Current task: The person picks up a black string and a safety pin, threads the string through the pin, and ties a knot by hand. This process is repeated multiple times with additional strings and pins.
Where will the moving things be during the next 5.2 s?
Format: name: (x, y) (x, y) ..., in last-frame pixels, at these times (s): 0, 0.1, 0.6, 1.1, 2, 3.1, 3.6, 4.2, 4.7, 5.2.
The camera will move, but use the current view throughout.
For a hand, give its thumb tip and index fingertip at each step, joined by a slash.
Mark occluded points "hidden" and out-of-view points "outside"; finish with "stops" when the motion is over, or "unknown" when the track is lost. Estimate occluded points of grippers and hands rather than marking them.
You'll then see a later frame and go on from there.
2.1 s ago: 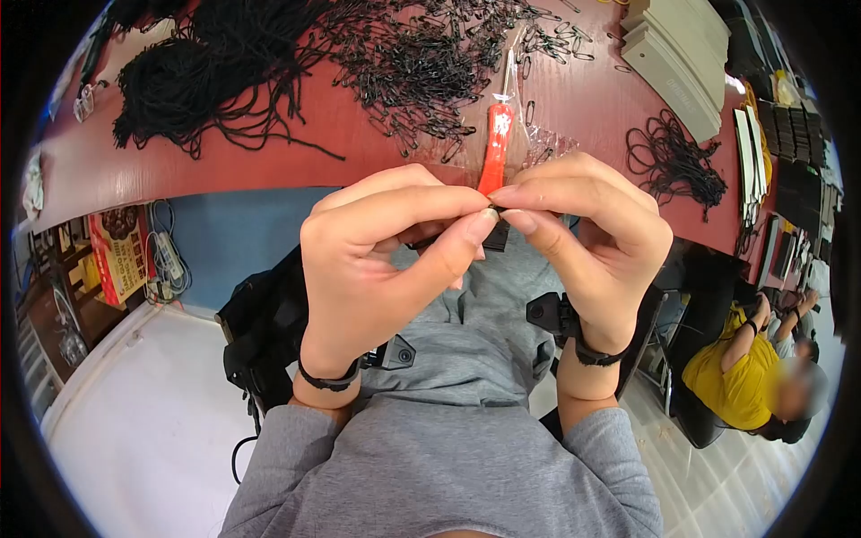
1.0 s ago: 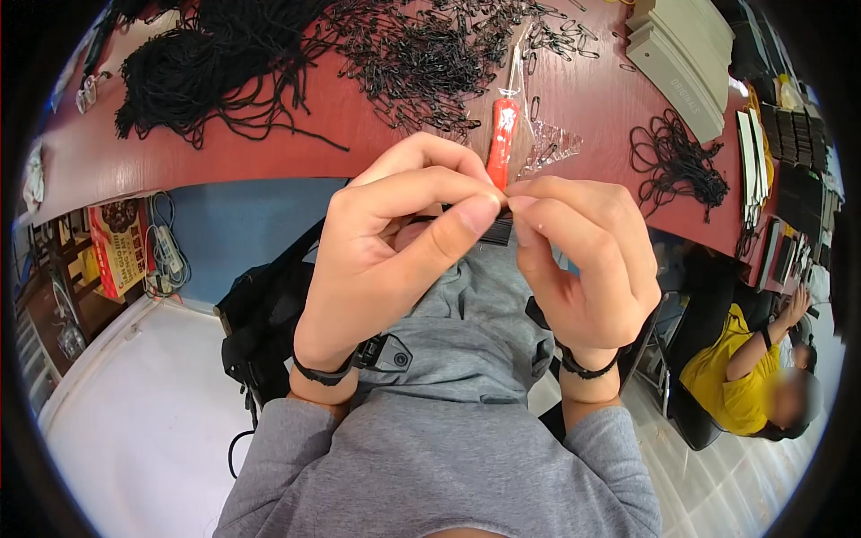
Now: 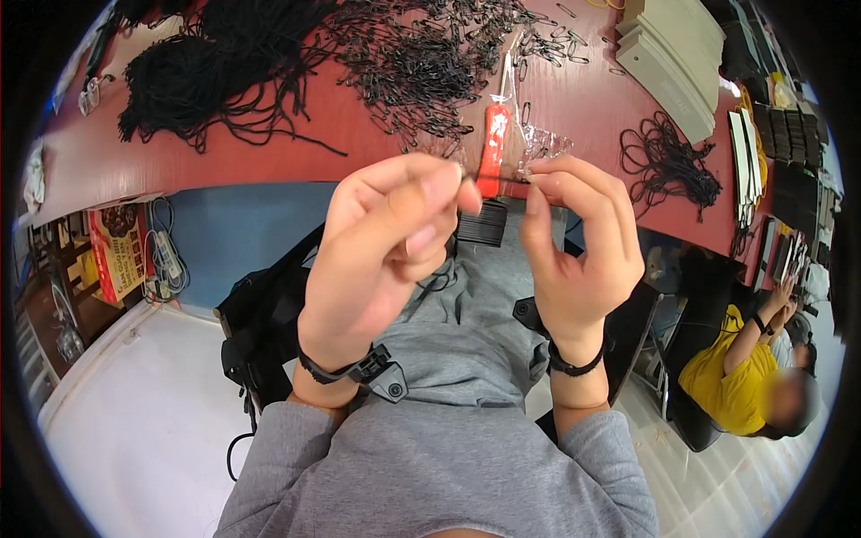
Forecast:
black string: (474, 176) (477, 164) (488, 185) (500, 207) (458, 228) (448, 218) (444, 220) (449, 222) (436, 216) (438, 218)
left hand: (432, 169)/(471, 178) (419, 151)/(463, 152) (480, 208)/(489, 203) (491, 218)/(505, 202) (502, 236)/(507, 226) (494, 208)/(486, 189) (499, 216)/(484, 202) (498, 209)/(492, 203) (470, 206)/(480, 194) (495, 222)/(499, 198)
right hand: (529, 196)/(546, 181) (522, 208)/(532, 191) (504, 217)/(514, 196) (508, 209)/(527, 195) (519, 224)/(532, 206) (514, 216)/(523, 198) (503, 217)/(515, 199) (509, 228)/(523, 211) (530, 216)/(545, 206) (534, 217)/(545, 211)

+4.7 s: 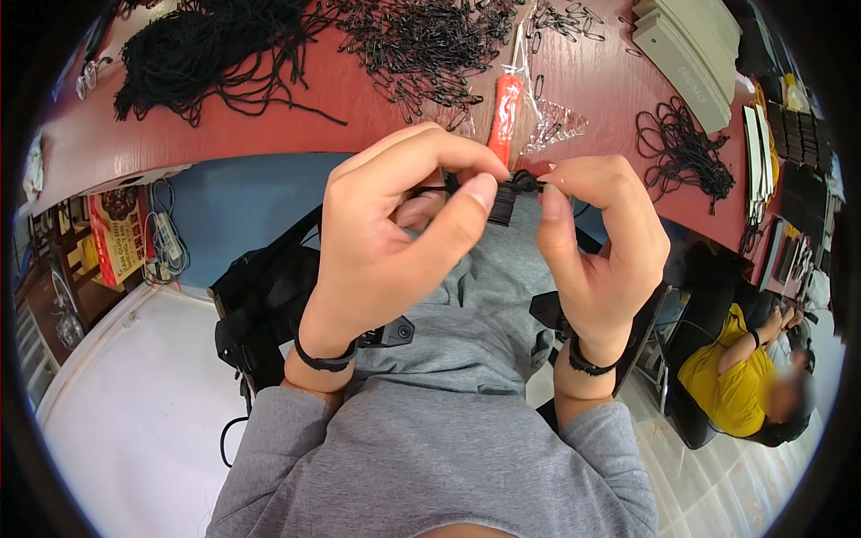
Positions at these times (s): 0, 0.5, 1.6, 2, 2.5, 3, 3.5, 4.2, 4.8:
black safety pin: (542, 183) (539, 188) (547, 200) (536, 200) (542, 229) hidden hidden hidden hidden
black string: hidden hidden hidden hidden hidden hidden hidden (493, 183) (525, 284)
left hand: (475, 180)/(486, 167) (501, 198)/(507, 172) (496, 185)/(485, 167) (490, 185)/(487, 164) (500, 220)/(485, 188) (234, 81)/(218, 57) (213, 62)/(199, 60) (492, 270)/(480, 245) (439, 153)/(521, 218)
right hand: (540, 193)/(557, 183) (544, 195)/(556, 188) (541, 222)/(567, 188) (495, 218)/(530, 188) (529, 236)/(560, 237) (757, 199)/(764, 187) (744, 182)/(777, 169) (470, 233)/(478, 142) (443, 302)/(432, 298)

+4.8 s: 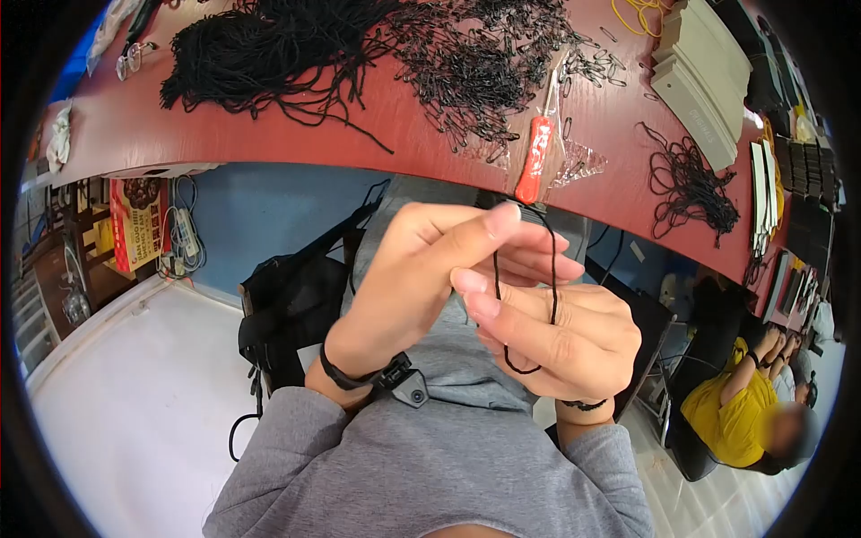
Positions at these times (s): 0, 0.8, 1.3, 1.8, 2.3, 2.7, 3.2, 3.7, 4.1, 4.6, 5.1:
black string: (553, 296) (509, 285) (501, 168) (541, 250) (543, 245) (539, 258) (511, 211) (483, 170) (438, 191) (452, 196) (455, 200)
black safety pin: hidden hidden hidden hidden hidden hidden hidden hidden (515, 137) (513, 167) (512, 177)
left hand: (492, 183)/(550, 242) (466, 143)/(533, 166) (500, 176)/(537, 225) (531, 236)/(542, 268) (520, 253)/(538, 291) (522, 268)/(530, 302) (489, 209)/(504, 212) (468, 180)/(480, 175) (480, 166)/(489, 166) (494, 169)/(500, 165) (498, 177)/(502, 168)
right hand: (480, 310)/(478, 302) (494, 339)/(475, 317) (529, 316)/(557, 263) (546, 254)/(559, 230) (561, 249)/(570, 232) (557, 259)/(574, 240) (536, 199)/(564, 167) (521, 146)/(531, 139) (531, 149)/(546, 141) (523, 177)/(542, 167) (519, 189)/(536, 171)

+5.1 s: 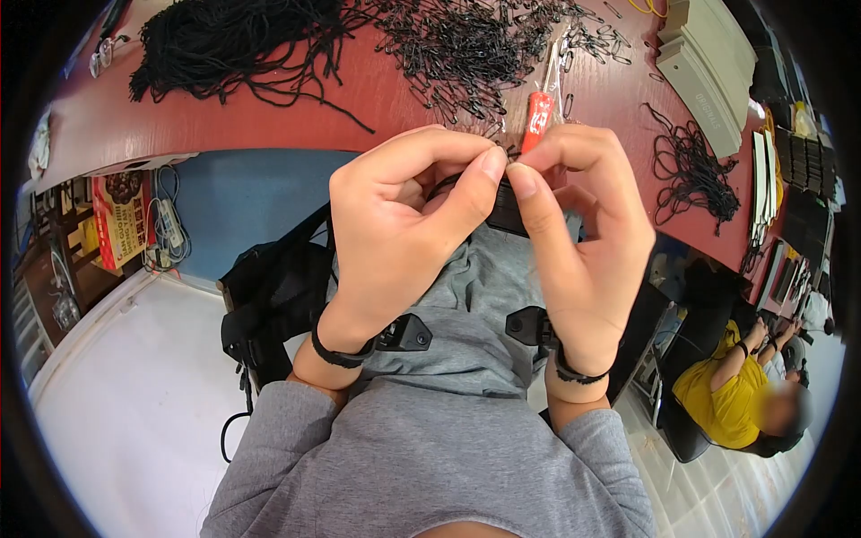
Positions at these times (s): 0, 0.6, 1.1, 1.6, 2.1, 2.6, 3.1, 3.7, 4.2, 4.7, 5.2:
black string: (444, 186) (461, 220) (520, 175) (532, 209) (532, 216) (532, 237) (535, 210) (546, 213) (449, 227) (456, 228) (506, 231)
black safety pin: (510, 159) (530, 212) hidden hidden hidden hidden hidden hidden hidden hidden (586, 216)
left hand: (493, 160)/(498, 149) (510, 223)/(519, 214) (493, 185)/(500, 212) (511, 207)/(520, 211) (521, 231)/(527, 215) (517, 213)/(525, 210) (516, 213)/(524, 200) (525, 207)/(527, 186) (518, 207)/(510, 191) (512, 207)/(505, 195) (528, 236)/(541, 213)
right hand: (517, 172)/(537, 153) (540, 223)/(541, 189) (543, 183)/(557, 170) (534, 239)/(548, 202) (533, 214)/(555, 201) (539, 212)/(552, 196) (529, 226)/(552, 200) (548, 213)/(552, 194) (537, 219)/(561, 198) (539, 225)/(558, 208) (583, 219)/(605, 212)

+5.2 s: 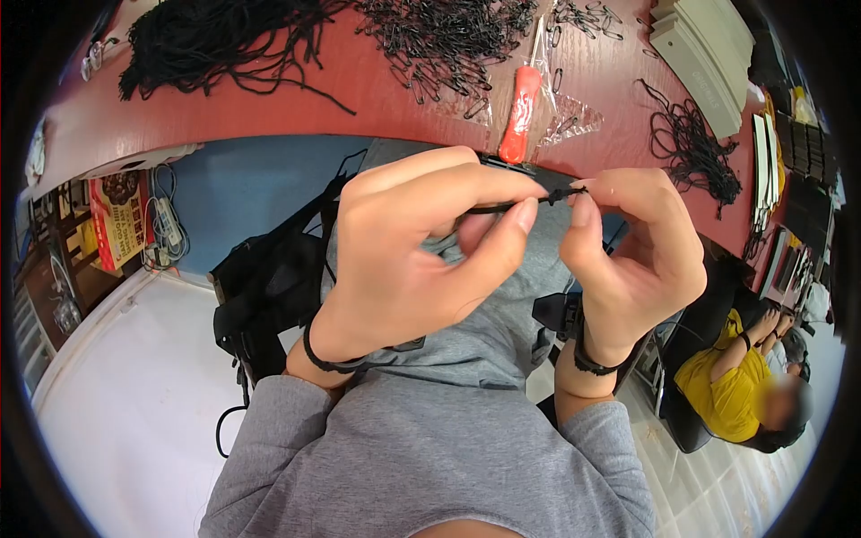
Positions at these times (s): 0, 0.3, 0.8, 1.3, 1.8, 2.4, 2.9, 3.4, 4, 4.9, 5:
black string: (491, 208) (484, 209) (473, 217) (548, 179) (529, 190) (556, 214) (665, 165) hidden hidden hidden hidden
black safety pin: (577, 191) (578, 194) (586, 190) (559, 182) (542, 197) hidden hidden hidden hidden hidden hidden
left hand: (515, 213)/(527, 188) (529, 203)/(535, 178) (532, 187)/(537, 163) (521, 187)/(525, 168) (507, 189)/(503, 170) (527, 218)/(532, 198) (494, 172)/(502, 98) (237, 43)/(215, 31) (367, 78)/(369, 17) (387, 68)/(487, 96) (368, 56)/(456, 72)
right hand: (574, 195)/(596, 185) (567, 202)/(593, 189) (572, 197)/(600, 179) (540, 180)/(563, 169) (541, 200)/(557, 207) (512, 237)/(549, 190) (745, 188)/(740, 176) (739, 177)/(743, 158) (574, 179)/(633, 94) (465, 361)/(448, 336) (469, 361)/(456, 341)

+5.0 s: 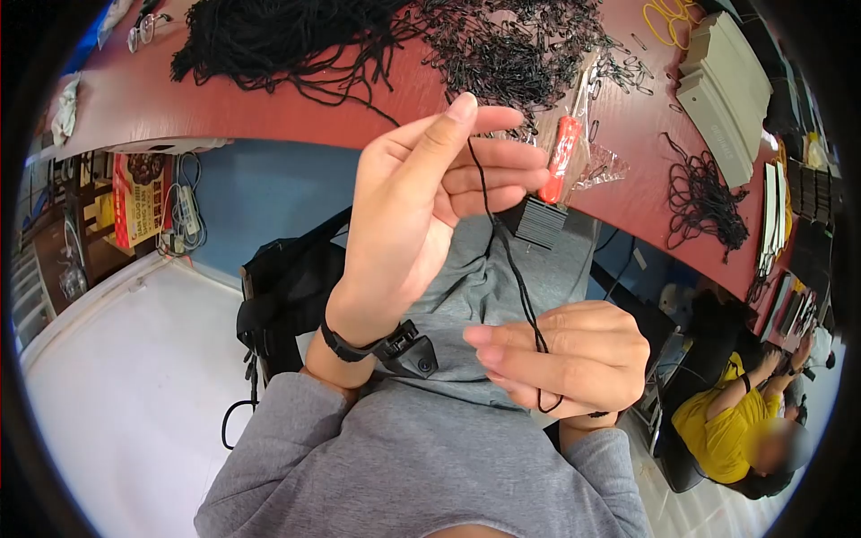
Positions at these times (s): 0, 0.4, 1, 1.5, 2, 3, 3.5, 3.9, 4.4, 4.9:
black string: (525, 296) (603, 295) (534, 305) (523, 285) (566, 289) (578, 268) (540, 294) (557, 270) (571, 240) (569, 240)
left hand: (446, 92)/(514, 117) (504, 155)/(547, 187) (541, 201)/(568, 244) (548, 212)/(571, 240) (564, 288)/(585, 270) (567, 234)/(573, 250) (544, 213)/(546, 177) (549, 209)/(566, 214) (559, 234)/(569, 244) (557, 241)/(560, 256)
right hand: (501, 373)/(495, 352) (541, 335)/(554, 317) (499, 324)/(506, 309) (502, 315)/(511, 302) (518, 328)/(531, 316) (595, 280)/(620, 269) (565, 331)/(583, 316) (583, 271)/(603, 256) (575, 253)/(596, 237) (565, 255)/(585, 228)

